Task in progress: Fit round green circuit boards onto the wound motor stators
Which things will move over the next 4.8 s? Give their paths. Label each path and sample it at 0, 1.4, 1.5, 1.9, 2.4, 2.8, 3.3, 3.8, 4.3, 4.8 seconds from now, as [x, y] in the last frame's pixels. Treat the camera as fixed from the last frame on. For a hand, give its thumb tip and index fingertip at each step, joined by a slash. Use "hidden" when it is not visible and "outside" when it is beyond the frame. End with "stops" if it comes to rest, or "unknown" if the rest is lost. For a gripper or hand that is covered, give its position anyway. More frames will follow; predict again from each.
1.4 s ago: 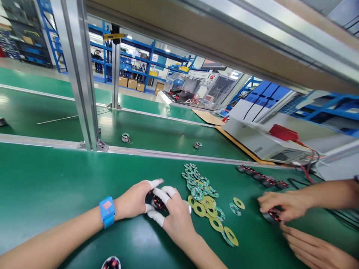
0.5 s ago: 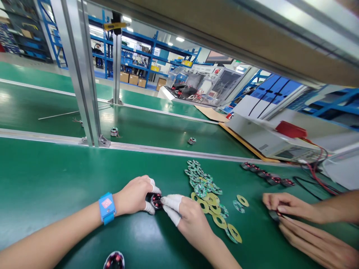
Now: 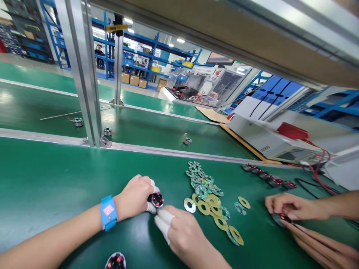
round green circuit board: hidden [167, 188] [168, 189] [177, 184] [161, 194] stops
left hand: [155, 209]/[155, 200] [162, 186]/[160, 196] [164, 188]/[161, 197] [167, 211]/[157, 190] [159, 207]/[152, 196] [163, 205]/[152, 195] [161, 208]/[153, 196] [163, 206]/[153, 195] stops
right hand: [160, 220]/[157, 229] [166, 199]/[169, 181] [166, 198]/[169, 184] [172, 188]/[173, 181] [162, 202]/[158, 190] [161, 200]/[157, 189] [162, 199]/[157, 188] [161, 200]/[157, 187] [161, 198]/[158, 188] [159, 201]/[155, 196]

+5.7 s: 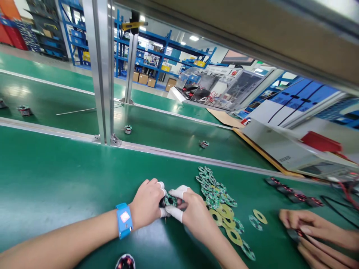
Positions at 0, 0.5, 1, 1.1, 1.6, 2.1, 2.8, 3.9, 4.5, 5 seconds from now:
wound motor stator: [166, 203] [166, 202] [172, 204] [169, 204] [165, 203] [171, 205] [178, 207] [121, 130] stops
round green circuit board: [171, 200] [169, 201] [172, 202] [172, 202] [168, 201] [172, 204] [181, 207] [121, 127] stops
left hand: [168, 212]/[161, 202] [172, 219]/[163, 200] [166, 209]/[171, 202] [171, 212]/[172, 198] [177, 210]/[173, 204] [165, 208]/[170, 207] [173, 219]/[172, 207] [160, 213]/[177, 190] [166, 216]/[174, 208] [163, 210]/[173, 204]
right hand: [170, 208]/[166, 202] [179, 207]/[173, 192] [175, 206]/[171, 192] [177, 200]/[173, 191] [177, 196]/[175, 202] [177, 202]/[172, 192] [194, 248]/[196, 246] [174, 220]/[170, 194] [176, 224]/[168, 213] [189, 184]/[184, 176]

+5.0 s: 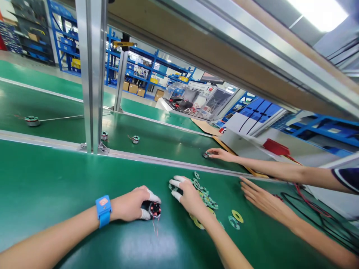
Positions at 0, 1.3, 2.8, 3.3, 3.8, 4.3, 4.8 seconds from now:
round green circuit board: [173, 187] [158, 205] [158, 208] stops
left hand: [150, 218]/[160, 210] [155, 223]/[148, 209] [156, 221]/[149, 211] [155, 224]/[150, 211] [158, 225]/[151, 210] [156, 223]/[150, 210] [157, 226]/[150, 209]
right hand: [176, 190]/[171, 182] [159, 214]/[155, 201] [161, 219]/[155, 213] [162, 222]/[162, 221] [163, 216]/[158, 198] [163, 204]/[162, 210] [164, 205]/[162, 209]

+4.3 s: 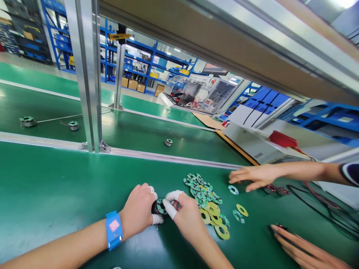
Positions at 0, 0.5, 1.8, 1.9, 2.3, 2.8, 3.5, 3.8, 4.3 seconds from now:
wound motor stator: [158, 207] [158, 206] [165, 206] [164, 208] [174, 209] [173, 201] [160, 209] [162, 208] [149, 142]
round green circuit board: [162, 205] [161, 205] [170, 204] [169, 206] [178, 206] [174, 197] [160, 206] [165, 206] [151, 140]
left hand: [160, 220]/[154, 206] [161, 223]/[153, 206] [159, 215]/[151, 210] [159, 218]/[152, 208] [159, 218]/[157, 223] [162, 223]/[161, 219] [151, 207]/[160, 194] [164, 223]/[164, 212] [151, 144]/[147, 137]
right hand: [167, 200]/[166, 207] [167, 202]/[165, 206] [162, 213]/[161, 203] [161, 212]/[161, 203] [165, 218]/[161, 201] [166, 217]/[161, 201] [166, 205]/[165, 200] [165, 207]/[168, 206] [306, 236]/[281, 230]

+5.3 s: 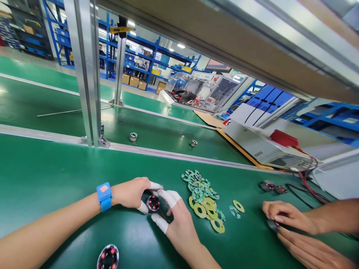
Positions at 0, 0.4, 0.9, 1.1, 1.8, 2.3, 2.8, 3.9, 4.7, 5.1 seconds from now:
wound motor stator: [154, 203] [153, 202] [153, 198] stops
round green circuit board: hidden hidden [171, 187] [162, 193] [163, 190] [165, 190] [163, 195] [165, 196] [154, 194] [155, 194]
left hand: [147, 212]/[164, 194] [150, 212]/[158, 205] [143, 190]/[159, 185] [158, 204]/[153, 189] [155, 213]/[148, 196] [155, 214]/[147, 196] [156, 213]/[148, 196] [155, 212]/[149, 195] [153, 207]/[147, 196] [154, 208]/[147, 196]
right hand: [157, 212]/[155, 192] [157, 224]/[151, 214] [179, 190]/[173, 182] [173, 193]/[171, 182] [163, 194]/[165, 181] [166, 194]/[162, 187] [163, 192]/[161, 188] [171, 199]/[168, 184] [155, 201]/[153, 189] [158, 201]/[157, 188]

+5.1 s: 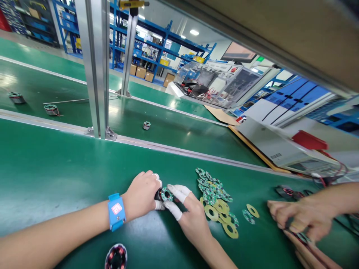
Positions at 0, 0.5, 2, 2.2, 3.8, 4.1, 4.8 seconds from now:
wound motor stator: [161, 195] [162, 195] [173, 198] [174, 196] [153, 118] [146, 122] [146, 122]
round green circuit board: [167, 194] [168, 194] [173, 194] [172, 193] [152, 116] [147, 118] [147, 118]
wound motor stator: hidden hidden hidden hidden [171, 213] [168, 206] [169, 194]
left hand: [162, 207]/[155, 194] [162, 208]/[156, 194] [156, 204]/[160, 208] [158, 209]/[161, 211] [152, 124]/[147, 115] unknown
right hand: [168, 201]/[166, 187] [167, 200]/[165, 186] [167, 202]/[162, 187] [170, 204]/[164, 186] [169, 228]/[165, 205] [167, 218]/[163, 201] [173, 207]/[167, 179]

